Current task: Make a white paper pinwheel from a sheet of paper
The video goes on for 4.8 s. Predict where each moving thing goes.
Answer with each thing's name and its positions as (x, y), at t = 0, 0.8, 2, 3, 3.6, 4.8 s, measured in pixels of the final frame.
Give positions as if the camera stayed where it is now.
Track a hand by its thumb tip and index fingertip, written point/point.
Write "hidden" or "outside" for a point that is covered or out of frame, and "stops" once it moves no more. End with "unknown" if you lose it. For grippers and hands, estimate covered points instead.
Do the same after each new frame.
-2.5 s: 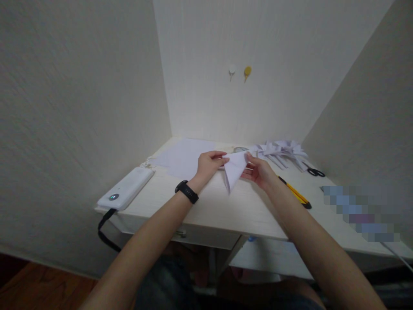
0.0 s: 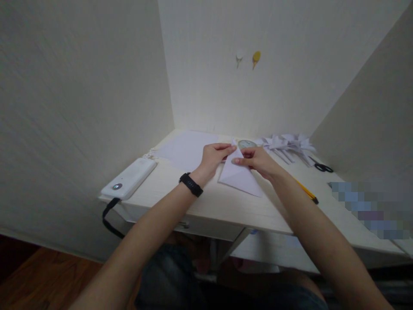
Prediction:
folded white paper: (237, 175) (238, 169) (234, 162) (234, 162) (234, 163) (236, 168)

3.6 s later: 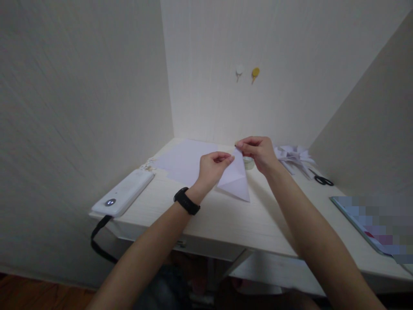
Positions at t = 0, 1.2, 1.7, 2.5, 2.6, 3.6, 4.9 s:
left hand: (235, 157)/(233, 157) (234, 161)/(232, 163) (237, 165)/(235, 167) (230, 161)/(229, 162) (230, 161)/(229, 162) (227, 160)/(225, 162) (224, 159)/(220, 160)
right hand: (235, 145)/(237, 146) (234, 150)/(235, 154) (237, 150)/(237, 151) (233, 161)/(237, 165) (233, 162)/(237, 166) (236, 174)/(241, 179) (236, 179)/(239, 183)

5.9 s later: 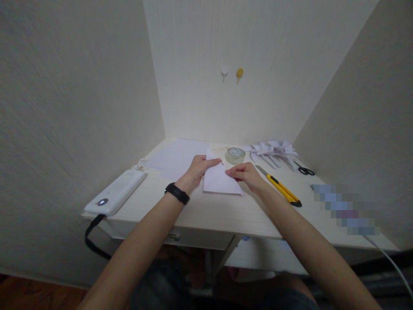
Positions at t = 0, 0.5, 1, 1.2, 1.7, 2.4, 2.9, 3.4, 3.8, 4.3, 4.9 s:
folded white paper: (218, 178) (224, 183) (236, 196) (236, 196) (246, 201) (225, 194) (220, 197) (214, 198) (212, 198) (207, 197) (204, 195)
left hand: (223, 161)/(219, 163) (226, 164)/(221, 166) (228, 177)/(224, 172) (228, 184)/(228, 182) (212, 186)/(211, 187) (216, 184)/(218, 181) (226, 188)/(226, 186) (221, 189)/(221, 187) (218, 188)/(217, 187) (216, 188)/(215, 186) (212, 186)/(211, 184)
right hand: (225, 173)/(226, 174) (227, 171)/(228, 174) (233, 183)/(234, 184) (233, 184)/(232, 184) (243, 189)/(241, 188) (229, 183)/(232, 184) (231, 187)/(232, 187) (232, 194)/(234, 192) (231, 195)/(236, 194) (230, 196)/(235, 195) (230, 192)/(233, 192)

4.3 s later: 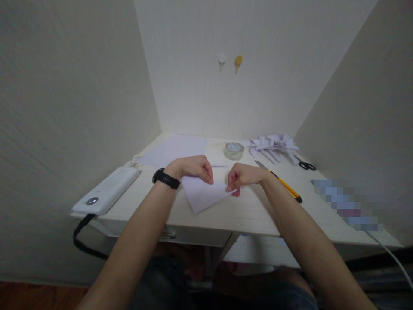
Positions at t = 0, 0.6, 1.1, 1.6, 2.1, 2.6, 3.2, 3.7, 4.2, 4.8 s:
folded white paper: (203, 194) (200, 192) (196, 189) (198, 190) (200, 190) (199, 184) (208, 184) (221, 180) (236, 166) (218, 183)
left hand: (212, 185)/(211, 183) (208, 182)/(207, 181) (202, 180)/(201, 179) (205, 180)/(204, 179) (212, 181)/(212, 181) (209, 174)/(207, 175) (218, 171)/(215, 174) (216, 170)/(216, 171) (202, 166)/(202, 167) (214, 172)/(201, 177)
right hand: (227, 193)/(232, 192) (226, 189)/(230, 189) (220, 176)/(219, 176) (215, 179)/(215, 179) (216, 180)/(216, 180) (229, 170)/(229, 170) (218, 168)/(223, 170) (232, 160)/(237, 161) (248, 151)/(252, 152) (227, 164)/(232, 164)

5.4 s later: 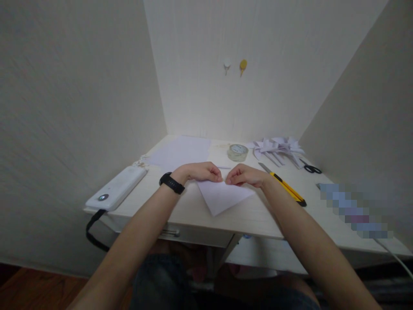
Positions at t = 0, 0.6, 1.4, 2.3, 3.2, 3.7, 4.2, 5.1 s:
folded white paper: (221, 195) (211, 182) (238, 161) (238, 165) (232, 164) (226, 154) stops
left hand: (221, 185)/(218, 186) (212, 174)/(206, 174) (217, 161)/(214, 166) (222, 167)/(215, 173) (233, 180)/(231, 157) (228, 161)/(222, 149) (213, 150)/(212, 145) (211, 157)/(215, 152)
right hand: (228, 185)/(227, 186) (249, 177)/(246, 180) (244, 152)/(249, 156) (244, 153)/(248, 155) (234, 152)/(236, 158) (233, 158)/(231, 152) (232, 161)/(233, 154) (233, 170)/(230, 157)

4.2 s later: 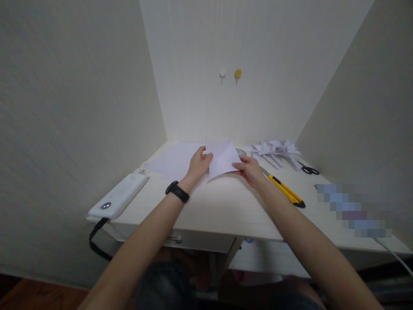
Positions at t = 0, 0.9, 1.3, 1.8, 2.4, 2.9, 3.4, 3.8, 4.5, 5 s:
folded white paper: (223, 160) (223, 160) (226, 165) (230, 169) (236, 190) (224, 196) (227, 206) (235, 207) (238, 202) (238, 202)
yellow and black utility knife: (283, 189) (283, 189) (283, 189) (283, 189) (283, 189) (283, 189) (283, 189) (283, 189) (278, 181) (278, 201)
left hand: (212, 155)/(211, 150) (211, 162)/(214, 156) (215, 162)/(217, 156) (222, 165)/(224, 158) (219, 190)/(213, 195) (216, 207)/(212, 199) (223, 211)/(228, 195) (236, 221)/(233, 199) (233, 216)/(237, 200) (232, 210)/(235, 193)
right hand: (231, 165)/(232, 159) (232, 174)/(229, 161) (247, 179)/(250, 159) (246, 177)/(243, 177) (256, 196)/(256, 203) (240, 227)/(230, 208) (232, 237)/(226, 208) (248, 244)/(238, 216) (273, 181)/(282, 182) (286, 204)/(281, 201)

